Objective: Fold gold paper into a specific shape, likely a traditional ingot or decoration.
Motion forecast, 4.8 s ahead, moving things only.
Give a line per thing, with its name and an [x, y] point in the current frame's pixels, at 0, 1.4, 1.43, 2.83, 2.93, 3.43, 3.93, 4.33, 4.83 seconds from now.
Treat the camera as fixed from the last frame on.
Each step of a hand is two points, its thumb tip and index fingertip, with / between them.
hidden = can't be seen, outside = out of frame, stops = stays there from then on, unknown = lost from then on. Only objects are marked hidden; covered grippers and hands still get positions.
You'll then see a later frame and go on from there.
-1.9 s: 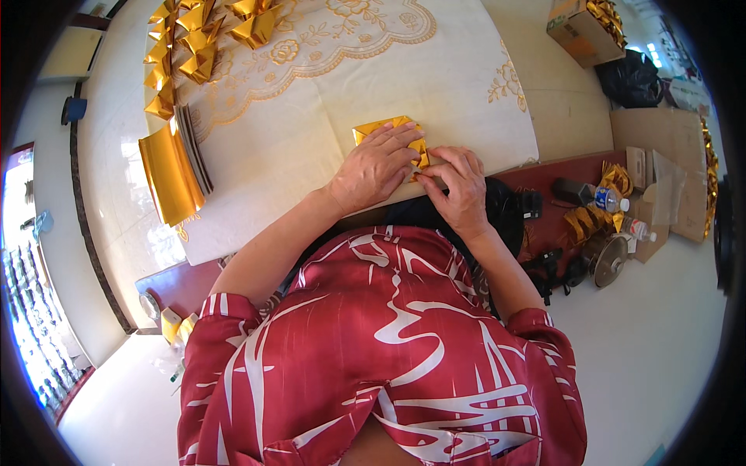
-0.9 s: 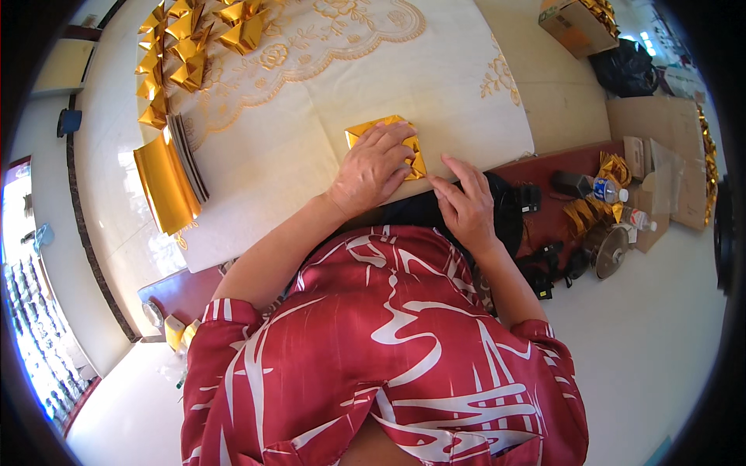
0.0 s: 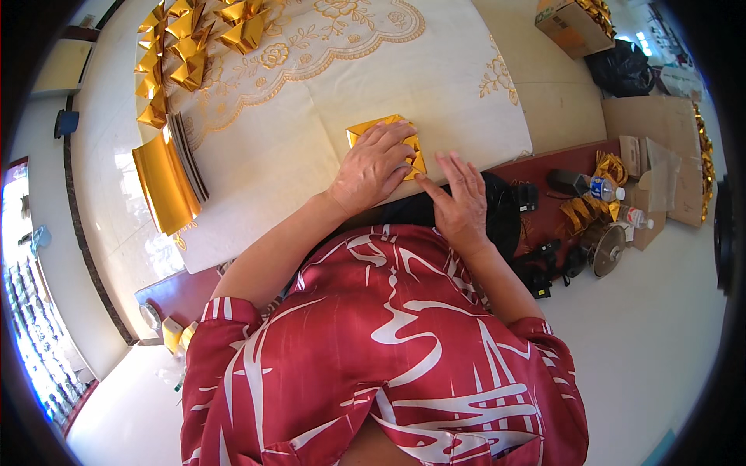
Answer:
folded gold foil paper: [389, 144] [411, 157] [413, 158] [392, 160] [393, 161] [389, 161] [388, 160] [390, 155] [385, 153]
left hand: [404, 171]/[410, 155] [407, 165]/[406, 158] [407, 165]/[405, 158] [363, 181]/[366, 171] [363, 179]/[365, 170] [361, 174]/[361, 157] [357, 175]/[353, 161] [419, 227]/[423, 178] [418, 220]/[412, 169]
right hand: [434, 194]/[420, 178] [423, 169]/[428, 156] [423, 169]/[428, 156] [425, 172]/[429, 167] [425, 172]/[429, 167] [426, 171]/[428, 166] [426, 169]/[427, 163] [431, 166]/[431, 161] [434, 174]/[430, 160]

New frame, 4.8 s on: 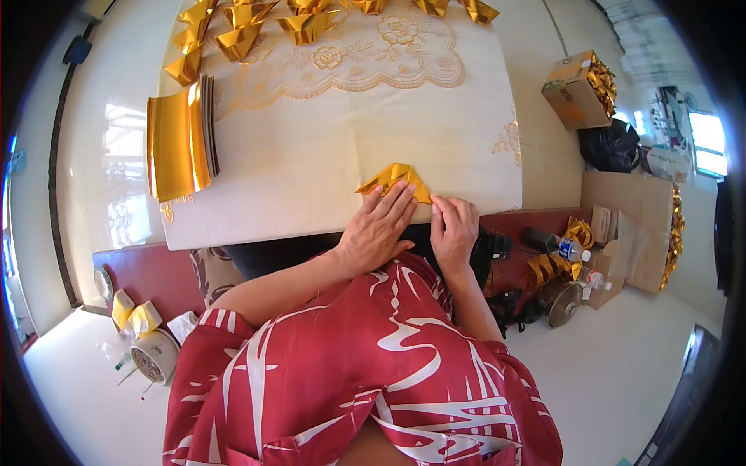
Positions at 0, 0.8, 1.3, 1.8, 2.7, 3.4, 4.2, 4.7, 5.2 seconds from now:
folded gold foil paper: [394, 181] [390, 179] [390, 176] [389, 176] [389, 176] [392, 177] [415, 193] [419, 170] [429, 157]
left hand: [409, 248]/[415, 201] [406, 240]/[420, 200] [403, 238]/[417, 200] [406, 237]/[418, 198] [418, 229]/[420, 190] [380, 229]/[375, 184] [386, 205]/[383, 197] [399, 182]/[401, 164] [411, 218]/[411, 177]
right hand: [434, 209]/[434, 197] [438, 219]/[431, 198] [419, 192]/[412, 170] [423, 207]/[417, 183] [418, 196]/[414, 167] [405, 205]/[397, 178] [443, 188]/[443, 178] [435, 153]/[445, 143] [391, 154]/[398, 174]

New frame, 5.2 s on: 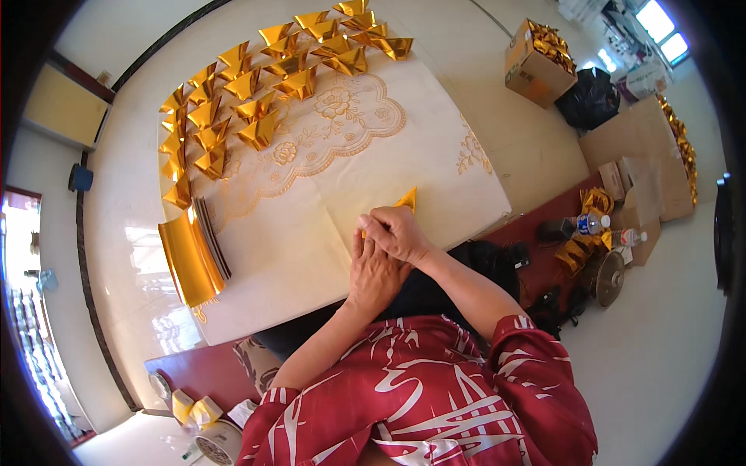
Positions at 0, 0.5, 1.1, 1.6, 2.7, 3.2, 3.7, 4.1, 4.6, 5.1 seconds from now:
folded gold foil paper: [403, 204] [394, 221] [383, 230] [393, 217] [399, 191] [394, 215] [383, 210] [398, 208] [390, 212] [379, 222]
left hand: [411, 265]/[397, 228] [408, 267]/[395, 226] [406, 266]/[392, 227] [406, 263]/[392, 225] [405, 244]/[395, 213] [405, 244]/[392, 213] [404, 245]/[391, 214] [405, 243]/[392, 211] [384, 237]/[382, 212] [400, 257]/[396, 228]
right hand: [364, 217]/[379, 231] [385, 164]/[401, 185] [369, 185]/[383, 204] [404, 176]/[405, 184] [384, 191]/[390, 213] [384, 152]/[388, 179] [378, 171]/[386, 196] [388, 138]/[396, 163] [414, 230]/[407, 215] [417, 253]/[409, 230]

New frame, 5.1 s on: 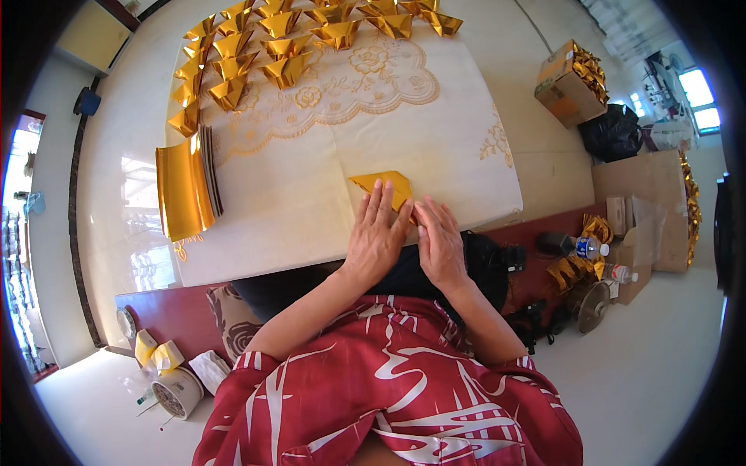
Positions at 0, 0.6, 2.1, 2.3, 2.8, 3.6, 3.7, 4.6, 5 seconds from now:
folded gold foil paper: [389, 189] [387, 193] [392, 188] [381, 186] [393, 211] [412, 182] [402, 187] stops
left hand: [402, 230]/[405, 198] [407, 245]/[415, 221] [395, 226]/[386, 185] [394, 226]/[385, 185] [381, 228]/[374, 202] [389, 199]/[391, 180] [390, 207]/[395, 182] [383, 222]/[383, 187] [385, 219]/[381, 187]
right hand: [421, 229]/[418, 203] [421, 225]/[422, 192] [407, 201]/[404, 170] [391, 195]/[385, 164] [418, 240]/[416, 210] [437, 168]/[444, 153] [411, 190]/[407, 166] [452, 194]/[450, 169] [429, 209]/[428, 175]

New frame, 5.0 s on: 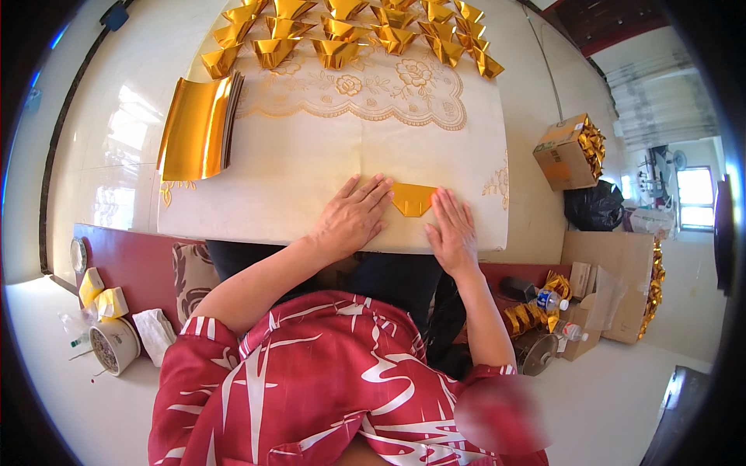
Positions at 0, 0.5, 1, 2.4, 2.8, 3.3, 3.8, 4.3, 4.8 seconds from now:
folded gold foil paper: [410, 199] [405, 230] [404, 195] [388, 140] stops
left hand: [382, 224]/[388, 193] [373, 250]/[379, 228] [380, 195]/[383, 185] [360, 153]/[365, 128] [359, 147]/[361, 125] [365, 149]/[364, 131] [368, 148]/[367, 136] [367, 154]/[369, 135] [366, 154]/[369, 138]
right hand: [424, 226]/[432, 195] [417, 248]/[437, 214] [416, 211]/[418, 195] [401, 160]/[412, 139] [398, 160]/[410, 136] [410, 157]/[415, 140] [413, 156]/[414, 142] [415, 156]/[415, 140] [410, 157]/[410, 143]

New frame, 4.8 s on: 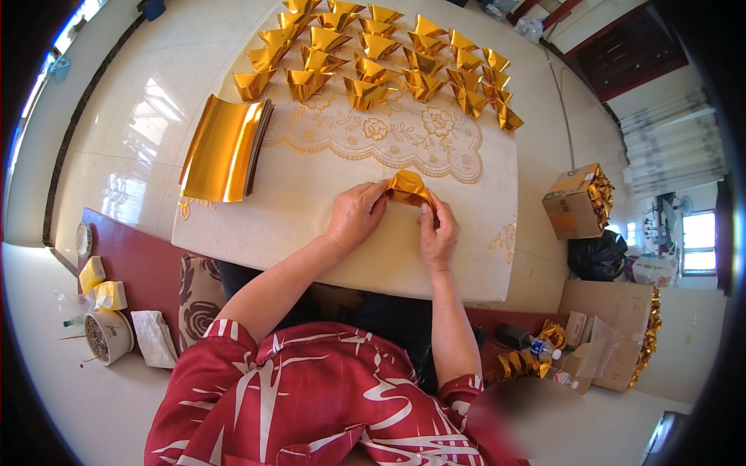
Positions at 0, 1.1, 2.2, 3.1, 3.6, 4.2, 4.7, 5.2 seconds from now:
folded gold foil paper: [407, 188] [407, 187] [408, 187] [406, 190] [404, 202] [397, 200] [397, 202] [405, 203]
left hand: [382, 199]/[387, 183] [383, 198]/[388, 182] [390, 204]/[390, 177] [389, 202]/[385, 176] [403, 193]/[404, 188] [397, 182]/[392, 182] [396, 179]/[388, 182] [406, 187]/[401, 186]
right hand: [424, 206]/[426, 192] [427, 207]/[428, 191] [430, 199]/[428, 191] [423, 200]/[427, 191] [410, 198]/[419, 187] [410, 200]/[408, 208] [410, 203]/[409, 212] [419, 202]/[422, 185]

